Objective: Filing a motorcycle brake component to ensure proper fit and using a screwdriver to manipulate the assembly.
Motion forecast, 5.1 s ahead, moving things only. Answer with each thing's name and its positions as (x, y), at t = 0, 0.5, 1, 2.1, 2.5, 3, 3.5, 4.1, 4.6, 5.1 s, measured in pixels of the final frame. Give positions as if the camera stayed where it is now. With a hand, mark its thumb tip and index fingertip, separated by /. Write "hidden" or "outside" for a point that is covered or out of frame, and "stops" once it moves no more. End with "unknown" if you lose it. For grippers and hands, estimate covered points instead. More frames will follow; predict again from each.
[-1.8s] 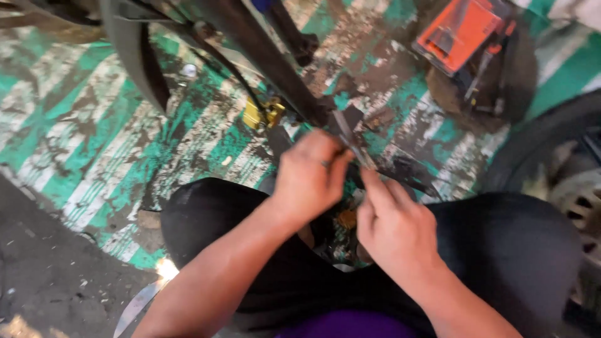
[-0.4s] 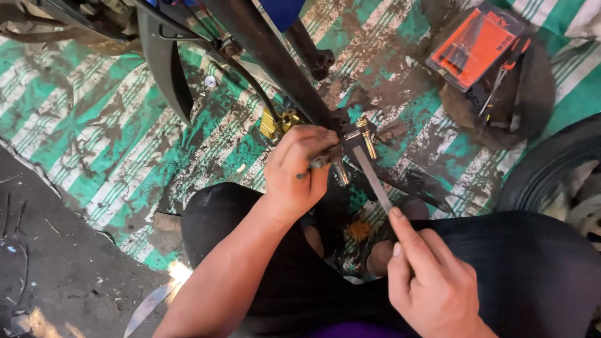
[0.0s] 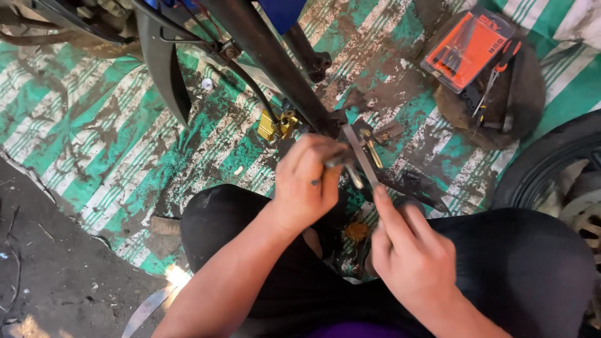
dark metal brake caliper bracket with two pins: (346, 155) (341, 142) (341, 147) (343, 138) (341, 148) (354, 164) (338, 146) (336, 141) (337, 139) (347, 148)
flat file with black and yellow handle: (363, 163) (363, 163) (429, 156) (359, 190) (380, 175) (359, 142) (364, 157) (362, 154) (363, 149) (364, 144)
left hand: (336, 159)/(340, 147) (339, 153)/(342, 145) (330, 157)/(330, 143) (336, 151)/(340, 140) (335, 150)/(336, 141) (341, 159)/(345, 151) (337, 155)/(342, 144) (337, 150)/(339, 143) (341, 151)/(338, 145) (348, 147)/(341, 149)
right hand: (392, 217)/(381, 184) (391, 215)/(379, 179) (438, 212)/(440, 173) (387, 236)/(374, 208) (409, 233)/(398, 203) (386, 194)/(372, 166) (388, 201)/(377, 171) (385, 199)/(377, 169) (388, 204)/(379, 173) (384, 192)/(375, 164)

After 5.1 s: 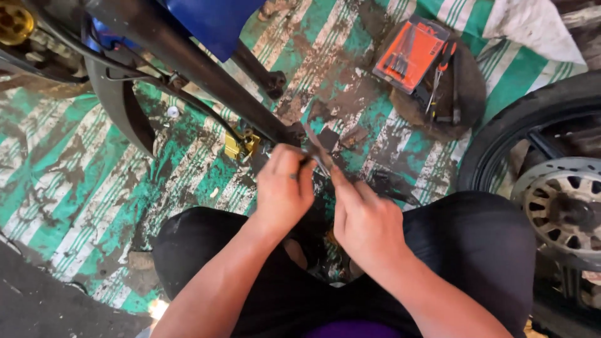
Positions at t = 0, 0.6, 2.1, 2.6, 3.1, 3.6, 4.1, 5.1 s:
dark metal brake caliper bracket with two pins: (308, 157) (284, 143) (310, 157) (295, 128) (293, 174) (300, 181) (312, 177) (302, 166)
flat file with black and yellow handle: (320, 152) (417, 183) (459, 87) (456, 92) (446, 106) stops
tapered file with black and yellow handle: (436, 97) (436, 97) hidden (465, 79) (357, 187) (340, 190) (325, 168) (313, 157)
left hand: (309, 157)/(302, 159) (285, 153)/(277, 148) (303, 159)/(302, 150) (293, 135)/(287, 133) (296, 181)/(294, 167) (303, 187)/(301, 173) (306, 181)/(307, 172) (298, 171)/(299, 163)
right hand: (347, 195)/(335, 169) (435, 198)/(427, 167) (442, 105)/(450, 109) (478, 97)/(460, 60) (392, 236)/(375, 203) (377, 245)/(360, 214) (354, 219)/(338, 189) (347, 216)/(332, 181)

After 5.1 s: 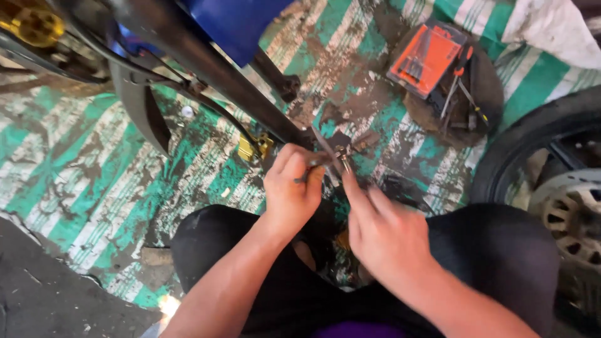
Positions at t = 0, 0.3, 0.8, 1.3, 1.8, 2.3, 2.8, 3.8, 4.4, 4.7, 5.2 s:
dark metal brake caliper bracket with two pins: (321, 161) (313, 151) (306, 156) (315, 170) (315, 165) (324, 176) (323, 170) (319, 175) (311, 170) (323, 178) (318, 167)
tapered file with black and yellow handle: (331, 153) (331, 155) (351, 179) (346, 182) (338, 180) (330, 162) (336, 163) (332, 155) (358, 177) (322, 156) (337, 172)
left hand: (316, 165)/(319, 158) (314, 162)/(312, 155) (304, 161)/(304, 151) (311, 169)/(312, 158) (312, 173)/(314, 160) (322, 182)/(324, 172) (318, 175)/(319, 164) (314, 174)/(315, 164) (310, 174)/(311, 163) (315, 177)/(317, 167) (317, 169)/(319, 160)
right hand: (365, 210)/(351, 175) (370, 213)/(355, 179) (396, 235)/(379, 201) (382, 240)/(368, 204) (371, 224)/(354, 192) (365, 222)/(353, 188) (365, 217)/(352, 185) (365, 214)/(356, 185) (387, 224)/(381, 198) (363, 209)/(348, 183) (368, 213)/(351, 184)

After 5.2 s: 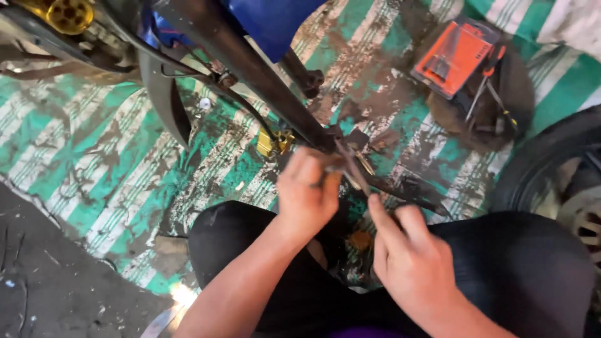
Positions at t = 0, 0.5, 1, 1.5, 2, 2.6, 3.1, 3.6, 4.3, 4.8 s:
dark metal brake caliper bracket with two pins: (336, 163) (335, 161) (346, 175) (336, 164) (341, 168) (342, 167) (340, 164) (352, 157) (364, 153) (366, 160)
tapered file with black and yellow handle: (355, 170) (355, 150) (350, 151) (350, 162) (347, 147) (342, 142) (511, 96) (401, 86) (434, 73) (460, 93)
left hand: (335, 166)/(338, 157) (334, 171)/(341, 162) (331, 173)/(340, 162) (328, 169)/(335, 158) (330, 168)/(340, 164) (328, 170)/(337, 160) (331, 169)/(333, 159) (353, 155)/(355, 149) (346, 161)/(364, 144) (358, 171)/(363, 152)
right hand: (384, 214)/(370, 184) (387, 209)/(375, 176) (385, 206)/(371, 178) (380, 209)/(369, 180) (383, 202)/(368, 176) (378, 204)/(365, 173) (499, 157)/(510, 142) (399, 146)/(418, 137) (406, 148)/(438, 136) (420, 176)/(461, 165)

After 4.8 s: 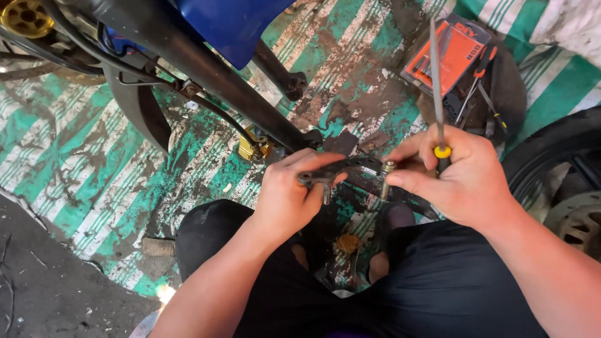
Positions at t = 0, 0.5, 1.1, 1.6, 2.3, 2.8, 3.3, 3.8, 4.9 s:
dark metal brake caliper bracket with two pins: (344, 167) (354, 183) (360, 186) (354, 206) (350, 190) (348, 179) (333, 177) (339, 187) (332, 195)
tapered file with black and yellow handle: (438, 99) (457, 108) (454, 112) (488, 125) (445, 100) (412, 99) (377, 110) (520, 129) (487, 84)
left hand: (336, 178)/(340, 159) (334, 189)/(343, 167) (334, 193)/(353, 179) (337, 207)/(351, 200) (345, 198)/(347, 184) (335, 181)/(350, 172) (328, 181)/(331, 173) (333, 199)/(342, 186) (322, 204)/(322, 199)
right hand: (400, 183)/(439, 172) (407, 186)/(448, 176) (406, 184)/(446, 175) (408, 213)/(453, 193) (402, 195)/(442, 177) (385, 171)/(420, 161) (390, 137)/(389, 148) (523, 120)/(518, 130) (424, 108)/(431, 99)

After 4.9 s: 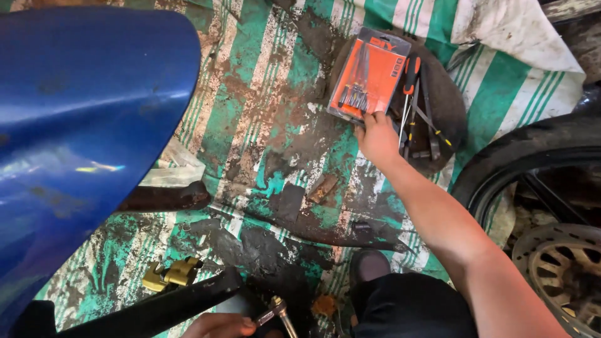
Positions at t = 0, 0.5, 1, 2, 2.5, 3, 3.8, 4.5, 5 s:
dark metal brake caliper bracket with two pins: (265, 317) (267, 323) (267, 325) (261, 334) (263, 327) (266, 327) (261, 330) (258, 313) outside
small file with black and yellow handle: hidden hidden (367, 109) (367, 128) (377, 127) (379, 123) (395, 126) (402, 105) (407, 145)
orange plastic file set package: (369, 77) (370, 83) (367, 86) (363, 104) (368, 95) (362, 98) (369, 107) (397, 74) (397, 75)
left hand: outside/(252, 332) (254, 337)/(254, 334) outside/(257, 335) outside outside/(257, 336) outside/(263, 336) outside/(263, 336) (253, 330)/(261, 318) outside
right hand: (361, 129)/(366, 115) (359, 120)/(371, 126) (366, 132)/(376, 135) (364, 148)/(363, 150) (376, 146)/(375, 145) (377, 144)/(382, 134) (397, 140)/(395, 138) (404, 116)/(403, 124) (419, 159)/(400, 147)

